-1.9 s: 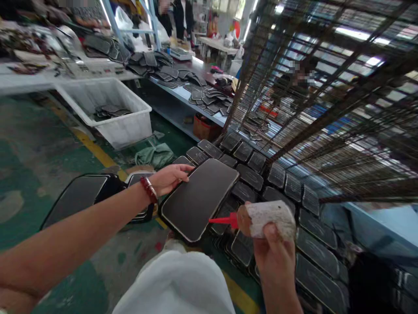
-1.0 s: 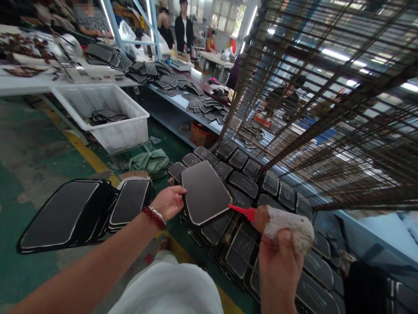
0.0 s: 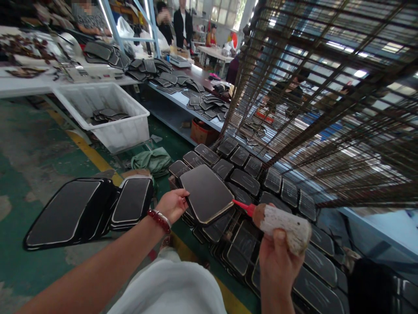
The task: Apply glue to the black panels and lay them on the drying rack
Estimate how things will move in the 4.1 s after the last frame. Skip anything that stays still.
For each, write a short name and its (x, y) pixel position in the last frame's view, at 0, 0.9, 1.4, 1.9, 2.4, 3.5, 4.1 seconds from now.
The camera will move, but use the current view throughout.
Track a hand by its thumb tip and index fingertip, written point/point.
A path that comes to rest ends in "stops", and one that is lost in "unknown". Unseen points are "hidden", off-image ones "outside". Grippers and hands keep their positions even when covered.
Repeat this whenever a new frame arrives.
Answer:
glue bottle with red nozzle: (280, 226) (234, 223) (254, 228) (296, 216) (296, 213) (271, 226) (258, 239)
black rounded panel: (206, 193) (214, 182) (210, 201) (195, 204) (193, 211) (197, 214) (197, 206)
left hand: (190, 196)/(190, 187) (219, 206)/(218, 201) (187, 168)/(196, 175) (185, 177)/(197, 165) (183, 196)/(199, 191) (192, 196)/(207, 188) (191, 190)/(201, 183)
right hand: (276, 229)/(296, 220) (248, 221)/(238, 209) (267, 221)/(250, 209) (306, 216)/(294, 202) (303, 211)/(302, 199) (275, 225)/(275, 216) (260, 245)/(268, 222)

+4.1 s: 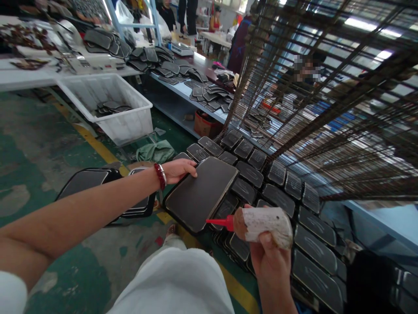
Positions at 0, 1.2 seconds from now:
glue bottle with red nozzle: (261, 225) (254, 202)
black rounded panel: (201, 194) (218, 202)
left hand: (196, 178)/(205, 173) (212, 190)/(214, 182)
right hand: (263, 230)/(272, 210) (256, 206)/(265, 192)

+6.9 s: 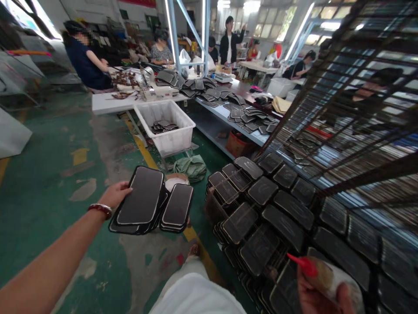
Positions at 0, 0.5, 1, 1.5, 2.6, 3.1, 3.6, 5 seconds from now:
glue bottle with red nozzle: (332, 281) outside outside outside outside (417, 302) (384, 299) (405, 311)
black rounded panel: (140, 196) (250, 256) (273, 277) (272, 268) (270, 251) (268, 250) (264, 243) hidden
left hand: (137, 190)/(136, 186) (243, 228)/(260, 225) (267, 239)/(288, 244) (267, 231)/(286, 236) (261, 218)/(269, 208) (262, 219)/(265, 207) (257, 213)/(262, 203) unknown
right hand: (347, 285)/(328, 270) outside outside outside outside outside (396, 305)/(393, 281) (405, 311)/outside

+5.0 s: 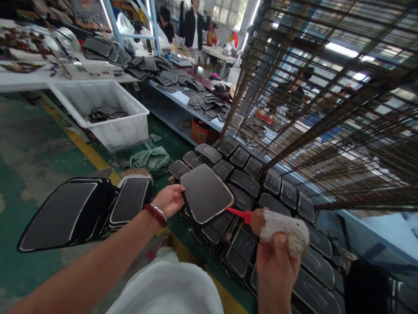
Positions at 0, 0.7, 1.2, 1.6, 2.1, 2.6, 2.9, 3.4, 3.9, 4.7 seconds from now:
glue bottle with red nozzle: (279, 230) (271, 230) (250, 226) (227, 218) (245, 226) (267, 222) (298, 211) (296, 214) (281, 220) (255, 227)
black rounded panel: hidden (203, 196) (192, 176) (214, 187) (205, 206) (189, 205) (186, 219) (186, 222) (189, 222) (190, 209)
right hand: (277, 230)/(288, 220) (269, 233)/(282, 223) (258, 226)/(245, 216) (237, 217)/(230, 207) (256, 221)/(242, 210) (277, 216)/(264, 202) (305, 211)/(302, 193) (300, 213)/(300, 203) (286, 219)/(285, 211) (257, 229)/(265, 211)

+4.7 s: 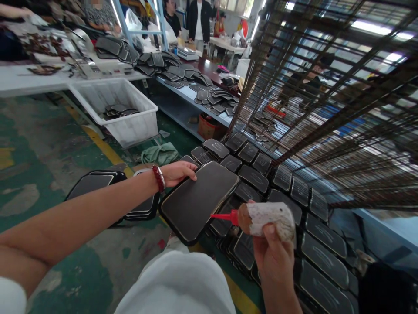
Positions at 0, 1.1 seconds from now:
glue bottle with red nozzle: (265, 220) (258, 206)
right hand: (266, 221)/(275, 205) (264, 204)/(260, 197)

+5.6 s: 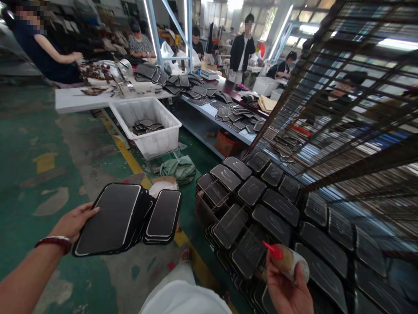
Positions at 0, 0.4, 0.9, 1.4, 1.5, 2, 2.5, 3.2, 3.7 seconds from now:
glue bottle with red nozzle: (289, 263) (379, 277) outside outside outside outside outside outside outside
black rounded panel: (110, 218) (213, 255) outside outside outside (267, 296) (267, 279) (258, 263) (253, 251)
left hand: (108, 208)/(109, 200) (209, 230)/(212, 220) (276, 284)/(284, 279) (280, 287)/(288, 282) (279, 282)/(286, 278) (267, 256)/(271, 247) (261, 239)/(261, 227) (253, 229)/(254, 218) (247, 220)/(250, 213)
right hand: (299, 261)/(289, 254) (401, 280)/(365, 251) outside outside outside outside outside outside/(393, 299) outside/(367, 298)

